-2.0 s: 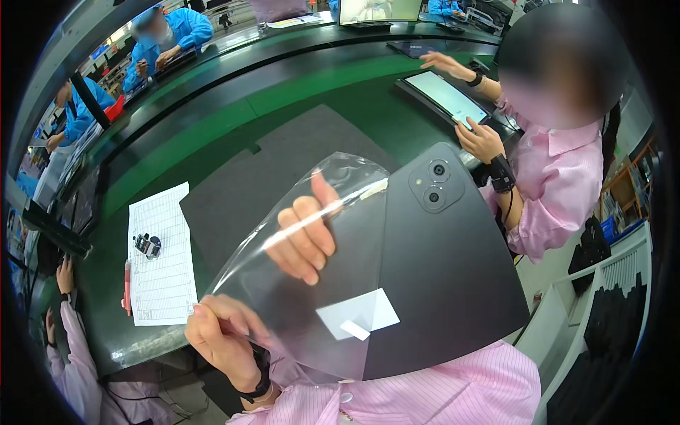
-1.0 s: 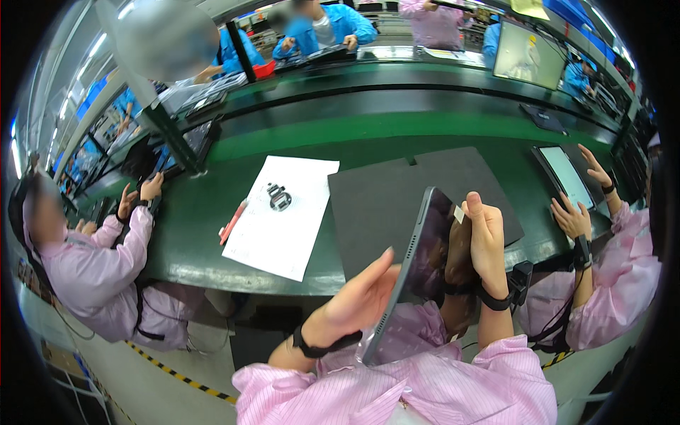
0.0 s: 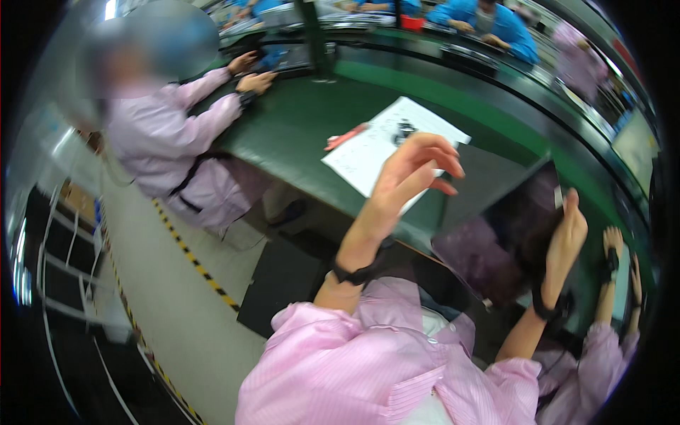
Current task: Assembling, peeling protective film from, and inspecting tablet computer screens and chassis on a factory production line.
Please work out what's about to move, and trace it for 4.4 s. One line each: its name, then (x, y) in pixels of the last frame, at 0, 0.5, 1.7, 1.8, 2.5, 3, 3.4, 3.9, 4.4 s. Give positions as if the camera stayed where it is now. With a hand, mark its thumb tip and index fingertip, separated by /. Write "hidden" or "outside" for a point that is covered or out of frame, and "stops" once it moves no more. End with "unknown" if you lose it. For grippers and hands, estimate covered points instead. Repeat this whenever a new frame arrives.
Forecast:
dark gray tablet: (505, 236) (508, 240) (534, 239) (538, 236) (569, 212) (570, 230) (576, 223) (528, 198) (566, 199)
left hand: (446, 177)/(458, 154) (495, 211)/(488, 172) (481, 181)/outside (456, 216)/outside (458, 231)/(463, 229) (520, 310)/(509, 309) (600, 247)/(594, 264) (558, 271)/(513, 160) (506, 250)/(517, 241)
right hand: (575, 194)/(564, 224) (549, 232)/(541, 217) (564, 256)/(565, 246) (567, 256)/(569, 245) (585, 260)/(596, 249) (580, 250)/(567, 231) (559, 256)/(549, 247) (580, 230)/(572, 221) (592, 267)/(589, 251)

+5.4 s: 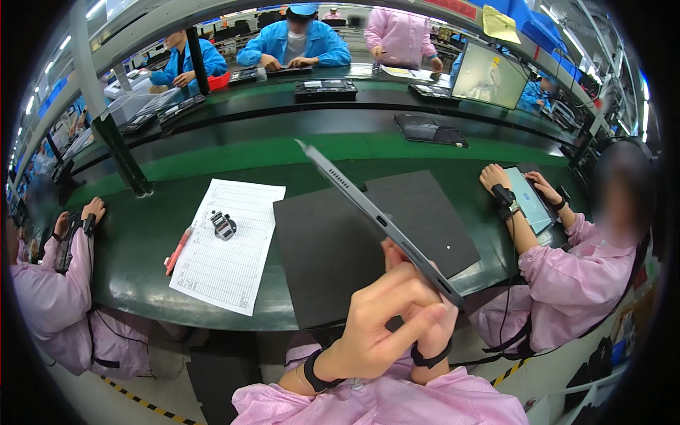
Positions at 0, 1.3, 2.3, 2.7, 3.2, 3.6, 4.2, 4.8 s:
dark gray tablet: (382, 223) (357, 261) (298, 259) (285, 264) (290, 265) (318, 269) (345, 272) (306, 255)
dark gray tablet: (430, 130) (430, 130) (394, 128) (400, 142) (434, 210) stops
left hand: (443, 315)/(438, 311) (318, 288)/(310, 257) (269, 285)/(268, 271) (252, 293)/(246, 272) (245, 282)/(258, 272) (287, 319)/(279, 291) (247, 250)/(240, 195) (350, 332)/(247, 266)
right hand: (427, 255)/(421, 277) (388, 218)/(376, 224) (399, 142)/(389, 128) (437, 157)/(426, 143) (477, 237)/(459, 226) (357, 299)/(361, 254) (384, 293)/(364, 264) (354, 256)/(346, 241)

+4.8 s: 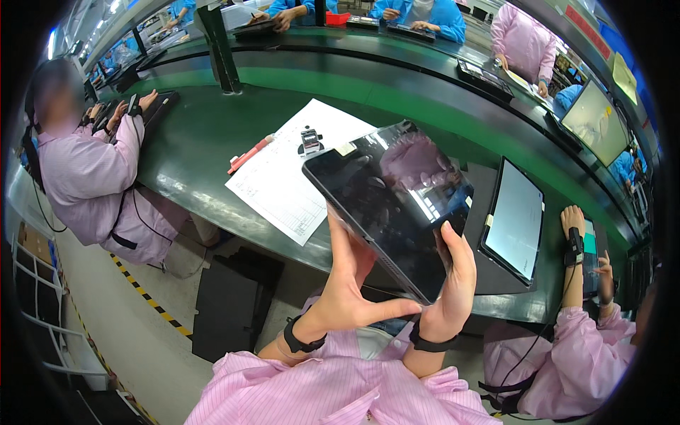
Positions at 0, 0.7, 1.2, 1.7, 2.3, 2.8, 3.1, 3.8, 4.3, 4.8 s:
dark gray tablet: (391, 207) (420, 214) (442, 197) (412, 189) (400, 231) (402, 227) stops
dark gray tablet: (514, 220) (514, 220) (514, 220) (514, 220) (514, 220) (510, 233) (514, 233) (510, 228) (516, 226) (522, 247)
left hand: (416, 304)/(337, 189) (477, 243)/(454, 73) (540, 194)/(531, 131) (402, 179)/(364, 79) (368, 234)/(367, 193) (414, 330)/(437, 292) (373, 293)/(404, 259) (437, 171)/(428, 145) (459, 154)/(445, 126) (481, 288)/(497, 251)
right hand: (453, 226)/(445, 208) (407, 308)/(434, 275) (400, 312)/(441, 273) (441, 288)/(465, 249) (456, 236)/(466, 218) (527, 234)/(534, 244) (528, 235)/(536, 243) (530, 234)/(535, 238) (539, 231)/(541, 230) (563, 269)/(568, 252)

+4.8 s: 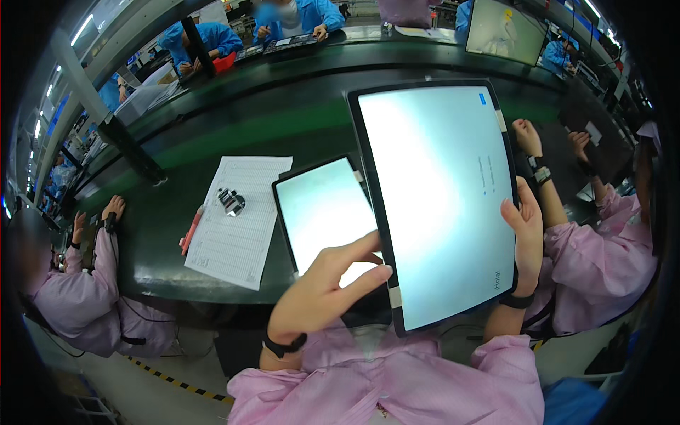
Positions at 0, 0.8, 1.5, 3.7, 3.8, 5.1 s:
dark gray tablet: (441, 202) (407, 212) (405, 216) (389, 221) (392, 221) (398, 223)
left hand: (389, 272)/(397, 227) (367, 362)/(378, 280) (369, 364)/(327, 305) (329, 346)/(335, 280) (329, 347)/(336, 282) (326, 332)/(341, 288)
right hand: (500, 200)/(501, 179) (463, 197)/(448, 184) (469, 214)/(463, 199) (457, 215)/(445, 201) (455, 214)/(443, 201) (453, 216)/(453, 202)

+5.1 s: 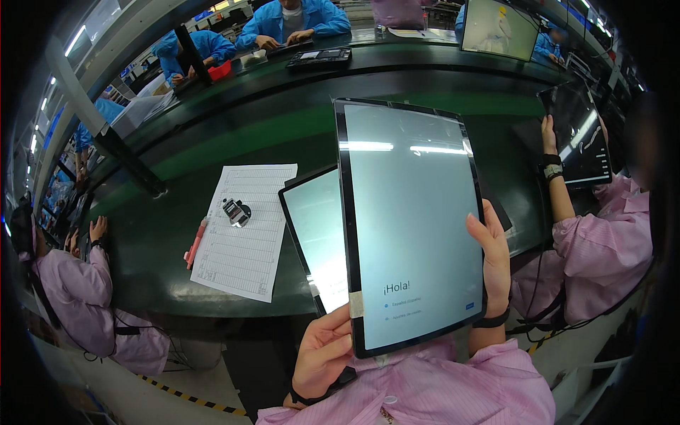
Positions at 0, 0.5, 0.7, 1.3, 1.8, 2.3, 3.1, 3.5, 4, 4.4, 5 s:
dark gray tablet: (412, 225) (422, 218) (421, 219) (424, 217) (420, 218) (422, 217) (424, 218) (426, 216) (423, 218) (413, 221) (422, 222)
left hand: (349, 340)/(359, 294) (358, 331)/(358, 324) (363, 323)/(363, 328) (357, 326)/(390, 319) (353, 322)/(390, 313) (355, 323)/(398, 308) (354, 315)/(405, 312) (353, 316)/(406, 307) (351, 313)/(405, 303) (338, 306)/(394, 305) (337, 311)/(389, 322)
right hand: (468, 215)/(466, 202) (480, 211)/(478, 200) (479, 213)/(473, 202) (484, 217)/(473, 198) (479, 216)/(474, 198) (479, 217)/(477, 204) (479, 218)/(480, 208) (479, 216)/(480, 207) (473, 217)/(474, 207) (465, 220)/(466, 211) (468, 223)/(471, 215)

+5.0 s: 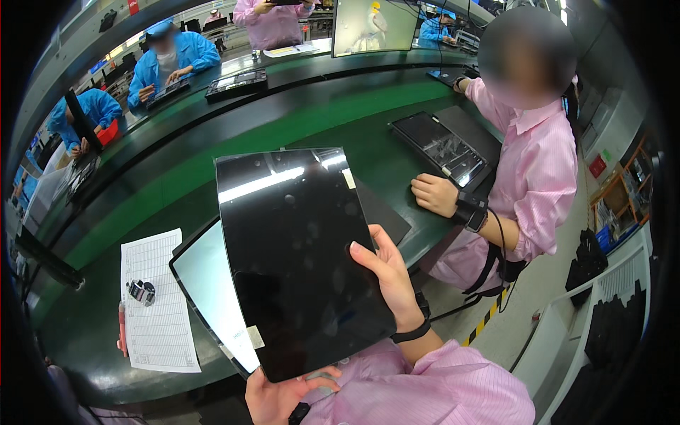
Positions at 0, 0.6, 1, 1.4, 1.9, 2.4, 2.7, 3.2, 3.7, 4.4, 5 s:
dark gray tablet: (303, 260) (310, 250) (323, 238) (324, 235) (333, 237) (336, 244) stops
left hand: (254, 370)/(310, 364) (259, 361)/(322, 356) (281, 347)/(337, 339) (280, 335)/(330, 346) (287, 337)/(344, 334) (292, 338)/(349, 338) (292, 343)/(341, 333) (288, 342)/(340, 331) (286, 341)/(337, 326) (288, 342)/(340, 330) (298, 352)/(315, 326)
right hand: (354, 245)/(356, 234) (360, 233)/(362, 225) (373, 221)/(373, 214) (371, 223)/(371, 216) (378, 225)/(380, 217) (382, 230)/(382, 222) (380, 233)/(381, 225) (379, 233)/(380, 226) (380, 232)/(380, 224) (379, 234)/(379, 225) (385, 236)/(385, 225)

